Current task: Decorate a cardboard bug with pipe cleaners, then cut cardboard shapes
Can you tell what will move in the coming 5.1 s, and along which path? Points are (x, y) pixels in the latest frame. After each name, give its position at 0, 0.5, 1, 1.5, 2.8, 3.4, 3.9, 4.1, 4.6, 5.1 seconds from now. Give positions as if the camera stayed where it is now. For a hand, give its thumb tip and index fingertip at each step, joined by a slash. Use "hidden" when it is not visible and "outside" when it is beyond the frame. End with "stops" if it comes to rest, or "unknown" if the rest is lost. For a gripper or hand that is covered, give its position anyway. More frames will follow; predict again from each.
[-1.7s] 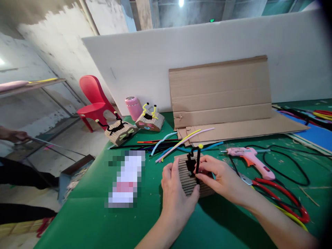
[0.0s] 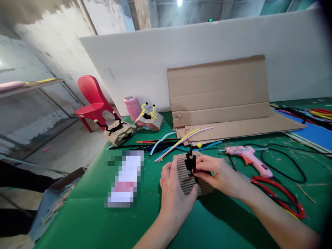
left hand: (190, 183)/(178, 157) (191, 183)/(178, 157) (191, 183)/(177, 156) (191, 185)/(190, 173) (192, 185)/(193, 180) stops

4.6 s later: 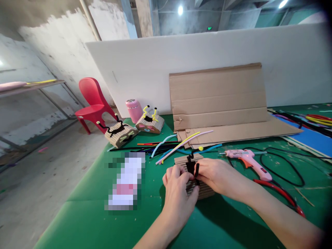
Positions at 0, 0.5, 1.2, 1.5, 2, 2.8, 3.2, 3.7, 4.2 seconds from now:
left hand: (192, 187)/(195, 181) (194, 186)/(195, 182) (193, 187)/(195, 182) (193, 186)/(195, 181) (194, 187)/(195, 180) (193, 187)/(195, 182) (193, 187)/(195, 182) (189, 189)/(190, 178) (192, 183)/(182, 156)
right hand: (197, 174)/(194, 180) (200, 175)/(199, 182) (198, 176)/(197, 181) (200, 176)/(198, 180) (198, 173)/(197, 177) (198, 175)/(196, 177) (199, 175)/(195, 176) (213, 172)/(208, 162) (207, 189)/(205, 157)

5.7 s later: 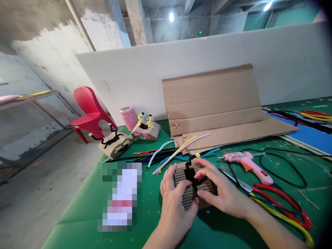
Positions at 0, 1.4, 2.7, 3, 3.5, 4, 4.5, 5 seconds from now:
left hand: (190, 197)/(193, 186) (190, 189)/(195, 189) (193, 194)/(195, 189) (188, 188)/(195, 188) (189, 189)/(197, 189) (188, 191)/(198, 189) (188, 190)/(197, 190) (192, 191)/(196, 186)
right hand: (200, 194)/(197, 181) (207, 178)/(200, 168) (207, 177)/(200, 167) (207, 181)/(199, 172) (200, 190)/(191, 183) (199, 189)/(193, 188) (200, 189)/(193, 187) (204, 188)/(194, 179)

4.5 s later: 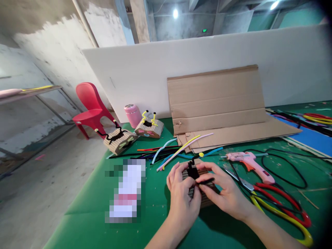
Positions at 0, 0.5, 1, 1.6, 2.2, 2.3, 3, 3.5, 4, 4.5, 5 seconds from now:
right hand: (204, 186)/(198, 183) (208, 185)/(199, 176) (208, 179)/(200, 166) (208, 180)/(200, 167) (210, 180)/(203, 168) (210, 181)/(202, 170) (203, 185)/(197, 184) (202, 185)/(197, 184) (205, 185)/(197, 182) (204, 185)/(197, 185) (205, 187)/(198, 186)

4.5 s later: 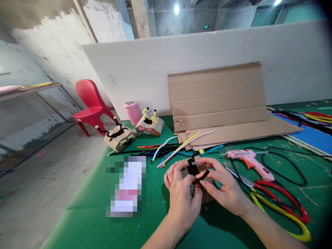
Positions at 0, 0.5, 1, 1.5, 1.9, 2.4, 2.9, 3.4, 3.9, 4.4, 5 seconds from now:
black pipe cleaner: (202, 177) (205, 180) (205, 180) (204, 179) (203, 179) (205, 184) (208, 196) (206, 198) (209, 193) (211, 194) (204, 174)
left hand: (195, 183)/(202, 181) (193, 184)/(201, 184) (193, 185)/(200, 184) (197, 189)/(199, 179) (194, 185)/(199, 177) (191, 185)/(199, 185) (191, 183)/(199, 185) (191, 185)/(200, 184) (194, 197)/(199, 181) (197, 185)/(203, 182) (198, 184)/(204, 189)
right hand: (204, 181)/(197, 181) (205, 183)/(198, 182) (206, 185)/(198, 181) (211, 183)/(204, 173) (209, 186)/(203, 176) (202, 184)/(195, 182) (206, 191)/(197, 184) (204, 193)/(197, 186) (210, 189)/(205, 168) (213, 192)/(208, 180) (203, 181)/(203, 186)

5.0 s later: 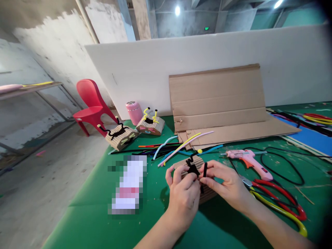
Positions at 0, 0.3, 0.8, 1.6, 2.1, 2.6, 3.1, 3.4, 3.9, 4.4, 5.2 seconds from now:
black pipe cleaner: (204, 172) (199, 167) (201, 171) (198, 171) (201, 170) stops
left hand: (198, 182)/(204, 187) (197, 181)/(203, 186) (198, 186)/(200, 179) (193, 187)/(196, 180) (204, 197)/(207, 188) (198, 190)/(203, 187) (141, 190)/(135, 184) (142, 178)/(135, 173) (194, 207)/(186, 182) (196, 204)/(194, 188) (200, 191)/(205, 185)
right hand: (203, 179)/(203, 184) (199, 175)/(201, 180) (206, 177)/(201, 177) (211, 185)/(205, 174) (210, 173)/(201, 163) (209, 176)/(202, 170) (209, 177)/(203, 171) (209, 177)/(204, 172) (208, 178)/(203, 159) (214, 179)/(208, 167) (210, 179)/(205, 172)

